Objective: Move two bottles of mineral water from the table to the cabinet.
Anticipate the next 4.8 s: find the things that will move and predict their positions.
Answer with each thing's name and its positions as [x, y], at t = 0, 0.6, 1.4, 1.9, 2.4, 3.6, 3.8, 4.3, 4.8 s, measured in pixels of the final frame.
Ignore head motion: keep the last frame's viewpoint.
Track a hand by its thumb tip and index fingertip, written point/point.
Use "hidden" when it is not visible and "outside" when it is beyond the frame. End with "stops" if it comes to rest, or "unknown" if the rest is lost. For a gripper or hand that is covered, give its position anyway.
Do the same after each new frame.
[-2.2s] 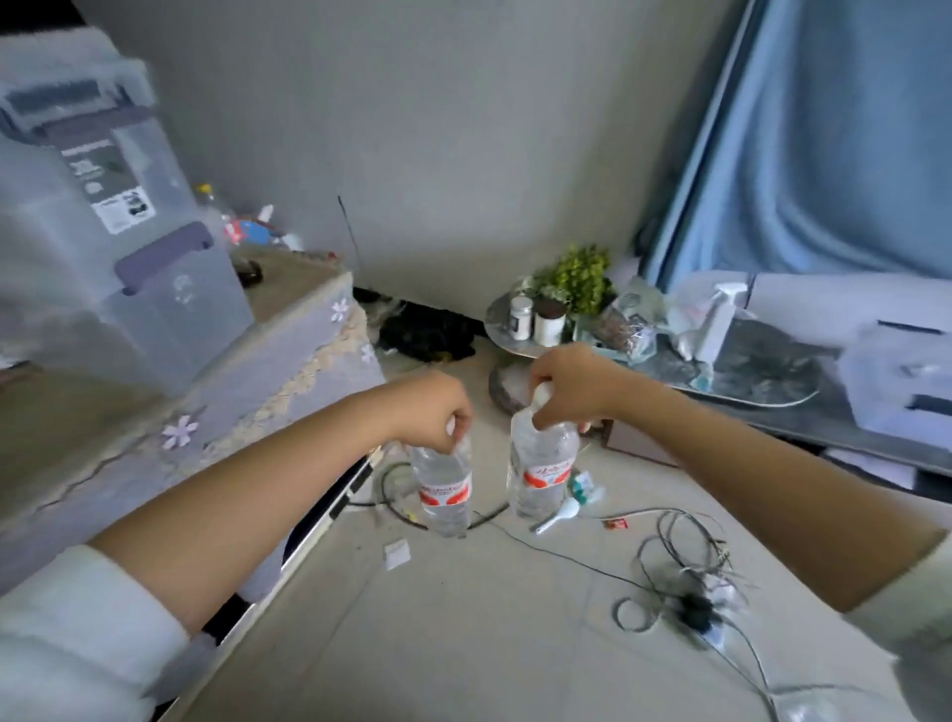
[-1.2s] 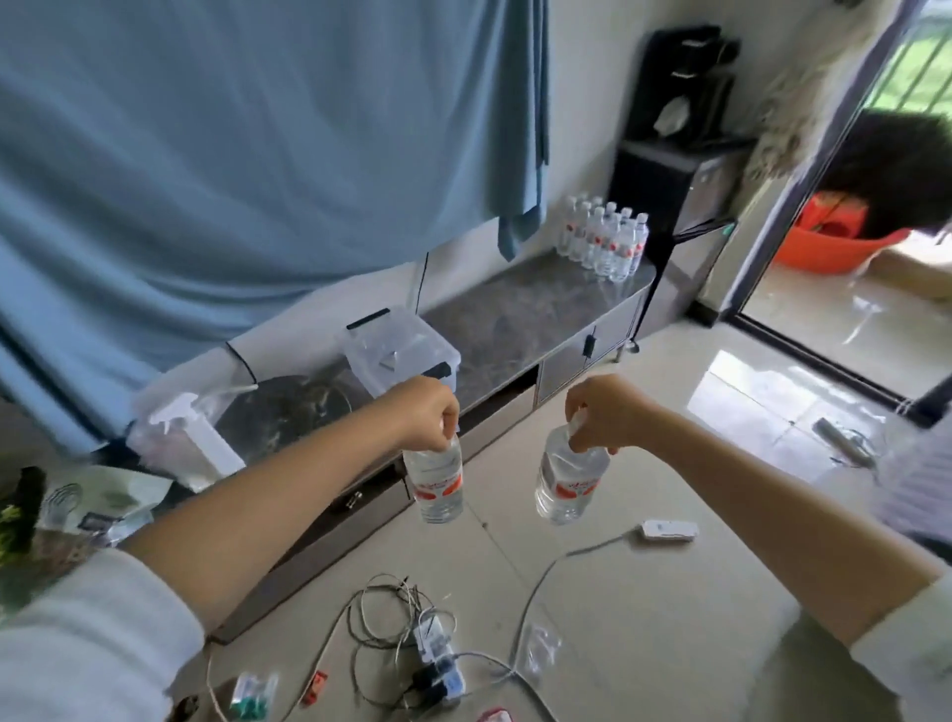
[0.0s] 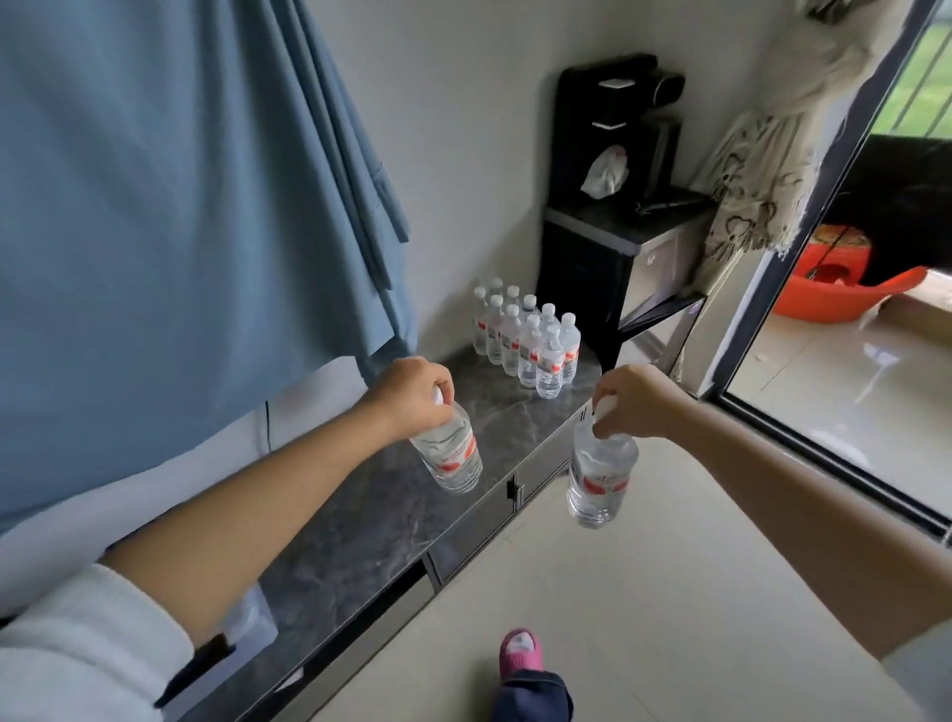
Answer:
clear water bottle with red label: [449, 450] [518, 245] [552, 196] [536, 247] [526, 273] [517, 268] [517, 268] [517, 268] hidden
clear water bottle with red label: [599, 473] [614, 281] [598, 237] [565, 260] [551, 279] [527, 286] [527, 284] [540, 273] hidden
left hand: [451, 400]/[450, 397] [513, 229]/[513, 231] [537, 195]/[537, 199] [527, 251]/[530, 257] [521, 278]/[520, 283] [497, 284]/[493, 288] [496, 282]/[492, 288] [489, 278]/[481, 286] [476, 339]/[462, 351]
right hand: [592, 429]/[591, 414] [613, 263]/[614, 254] [595, 231]/[591, 233] [567, 260]/[564, 263] [553, 281]/[550, 283] [528, 288]/[525, 289] [527, 286]/[524, 288] [522, 267]/[513, 273] [458, 294]/[446, 309]

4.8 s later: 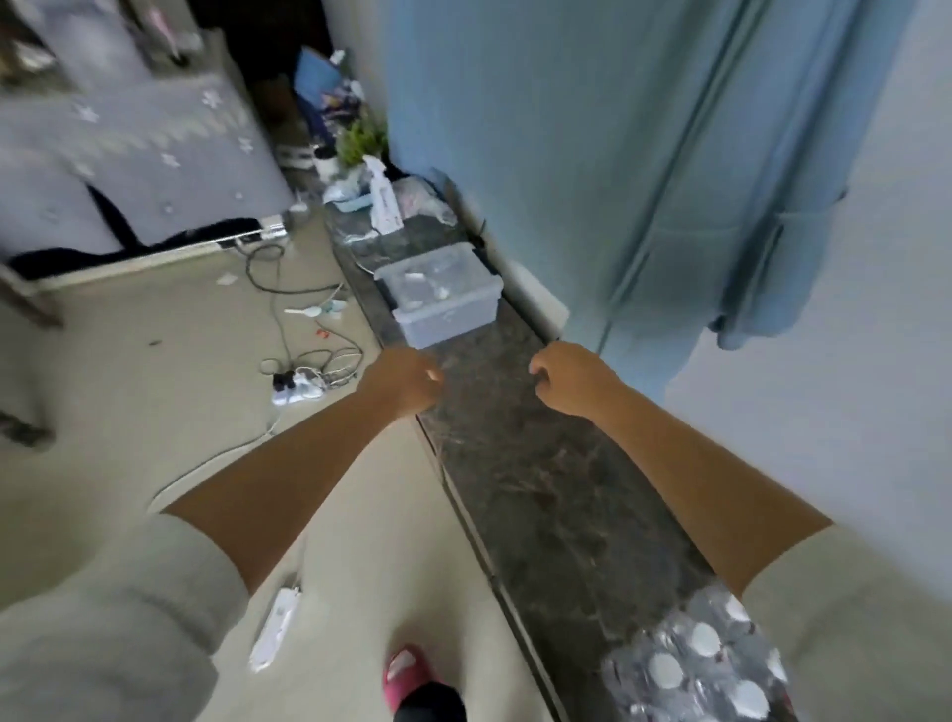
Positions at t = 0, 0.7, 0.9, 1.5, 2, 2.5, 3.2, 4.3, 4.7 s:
left hand: [436, 382]/[439, 377] outside outside outside outside outside outside outside outside
right hand: [542, 375]/[533, 370] [56, 227]/[58, 219] outside outside outside outside outside outside outside

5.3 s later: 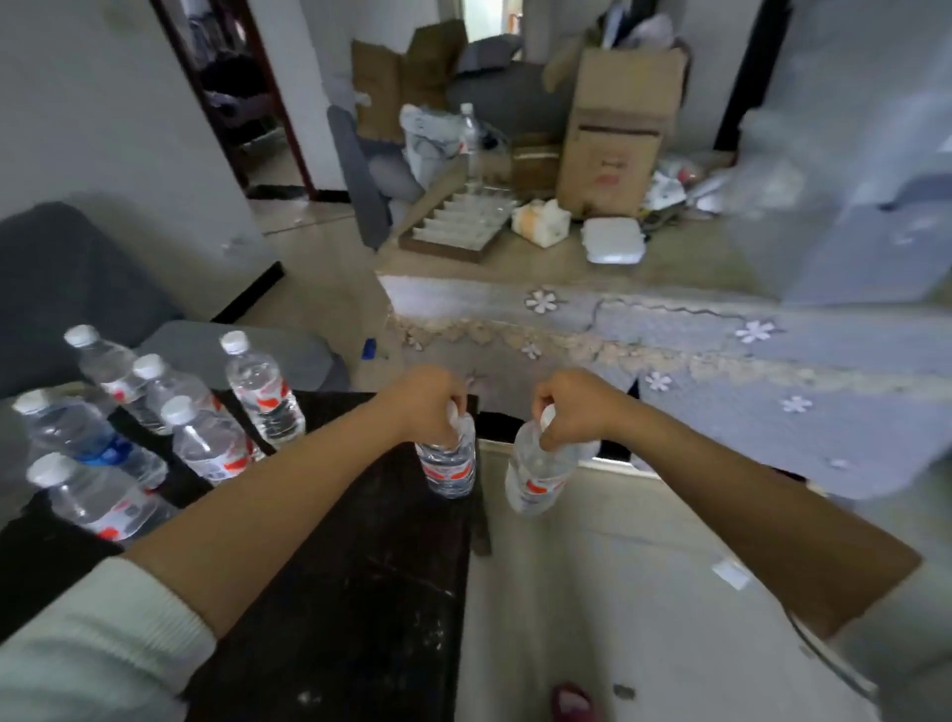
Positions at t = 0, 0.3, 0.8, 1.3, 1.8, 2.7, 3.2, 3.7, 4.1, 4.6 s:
clear water bottle with red label: [448, 459] [630, 528] outside hidden hidden hidden hidden hidden hidden hidden
clear water bottle with red label: [537, 470] [781, 599] hidden hidden hidden hidden hidden hidden hidden hidden
left hand: [453, 425]/[460, 409] [658, 506]/[670, 489] outside unknown
right hand: [534, 440]/[531, 423] [775, 562]/[769, 525] unknown

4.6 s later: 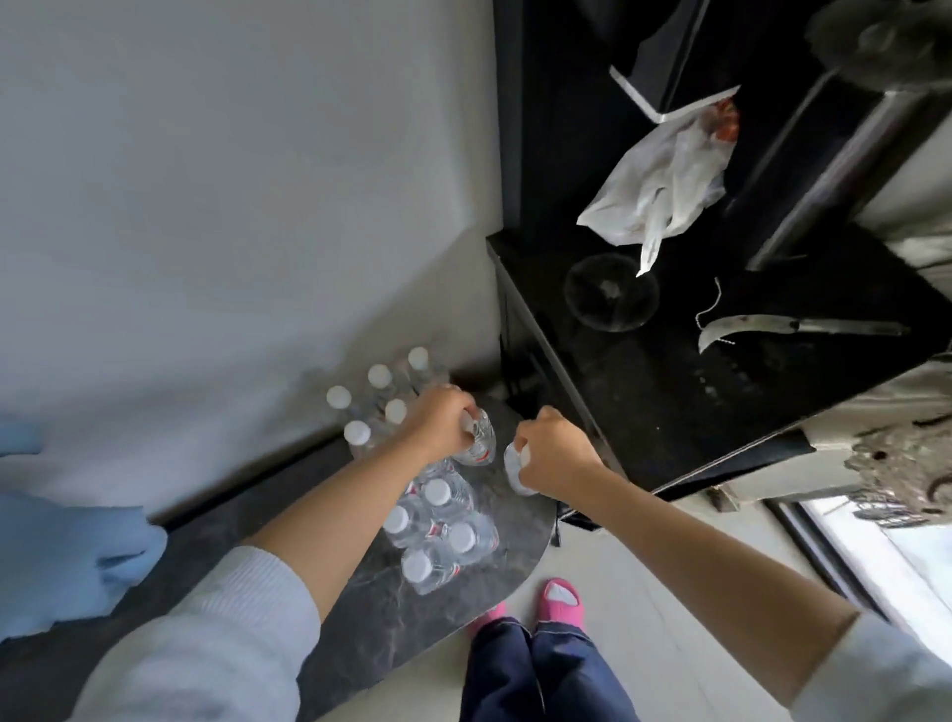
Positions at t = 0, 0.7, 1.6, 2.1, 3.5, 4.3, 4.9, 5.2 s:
clear water bottle with red label: [474, 438] [469, 433] [453, 437] [453, 437] hidden hidden hidden hidden
clear water bottle with red label: [519, 467] [492, 460] [467, 474] [472, 493] hidden hidden hidden hidden
left hand: [471, 435]/[473, 418] [469, 432]/[464, 415] [386, 501]/[382, 481] [309, 533]/[309, 519] unknown
right hand: [527, 453]/[518, 439] [501, 469]/[497, 454] [468, 484]/[470, 465] [450, 474]/[446, 453] unknown

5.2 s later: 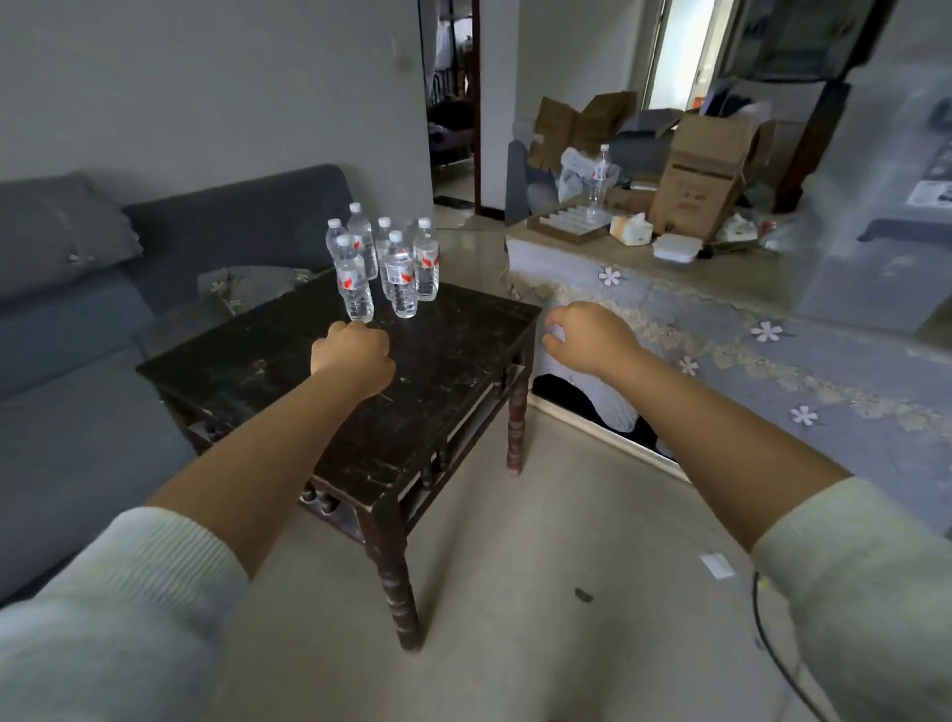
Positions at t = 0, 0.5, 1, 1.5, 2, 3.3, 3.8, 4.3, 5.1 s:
clear water bottle with red label: [402, 278] [402, 278] [402, 278] [403, 273] [402, 280] [662, 303] [894, 510] outside hidden
clear water bottle with red label: [427, 263] [427, 263] [427, 263] [424, 257] [427, 264] [717, 328] outside outside hidden
left hand: [384, 355]/[379, 347] [405, 262]/[397, 263] [389, 225]/[383, 225] [403, 238]/[391, 230] [402, 240]/[392, 242] [684, 270]/[689, 263] outside outside unknown
right hand: [547, 332]/[547, 322] [517, 234]/[516, 237] [456, 198]/[455, 202] [425, 225]/[418, 217] [425, 231]/[421, 232] [722, 283]/[733, 282] outside outside unknown

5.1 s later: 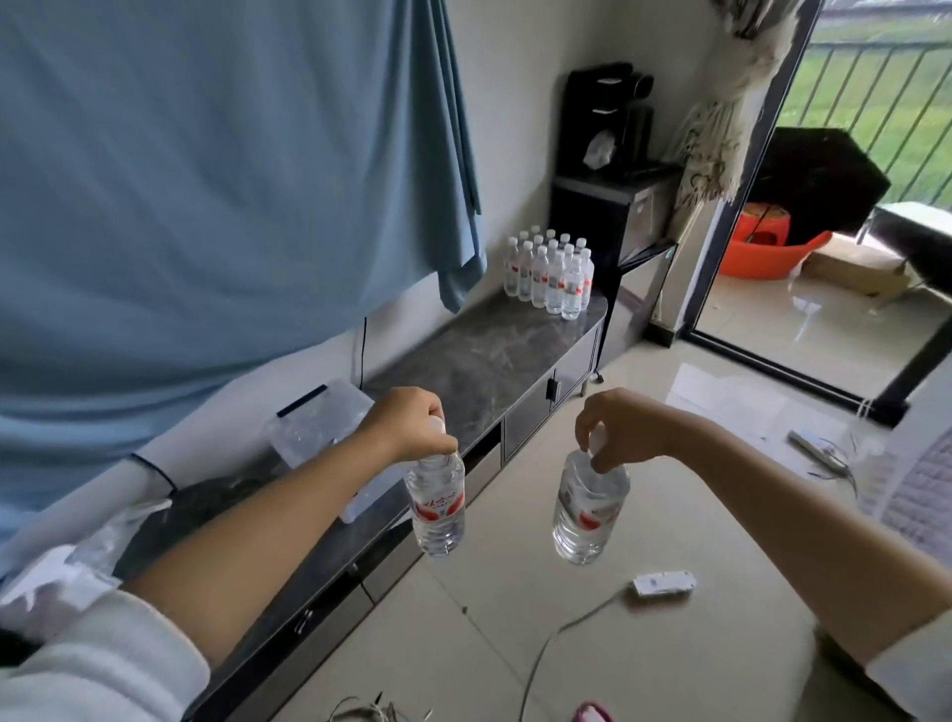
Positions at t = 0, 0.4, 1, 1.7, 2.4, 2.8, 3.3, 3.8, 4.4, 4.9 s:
clear water bottle with red label: [436, 503] [545, 345] [564, 258] [584, 227] [558, 246] [552, 245] [547, 254] [524, 255] [507, 256] [504, 255]
clear water bottle with red label: [588, 508] [652, 349] [640, 267] [636, 230] [600, 255] [593, 258] [591, 257] [583, 255] stops
left hand: [450, 442]/[444, 436] [546, 303]/[536, 297] [565, 237]/[561, 231] [577, 223]/[579, 214] [555, 245]/[554, 242] [550, 251]/[550, 237] [545, 254]/[542, 254] [521, 253]/[514, 255] [504, 254]/[498, 256] [503, 254]/[498, 256]
right hand: [592, 461]/[577, 448] [651, 320]/[635, 314] [633, 244]/[627, 246] [634, 219]/[624, 221] [605, 244]/[598, 248] [596, 249]/[590, 255] [596, 247]/[588, 251] [534, 243]/[522, 241] [529, 249]/[517, 246] [529, 250]/[517, 247]

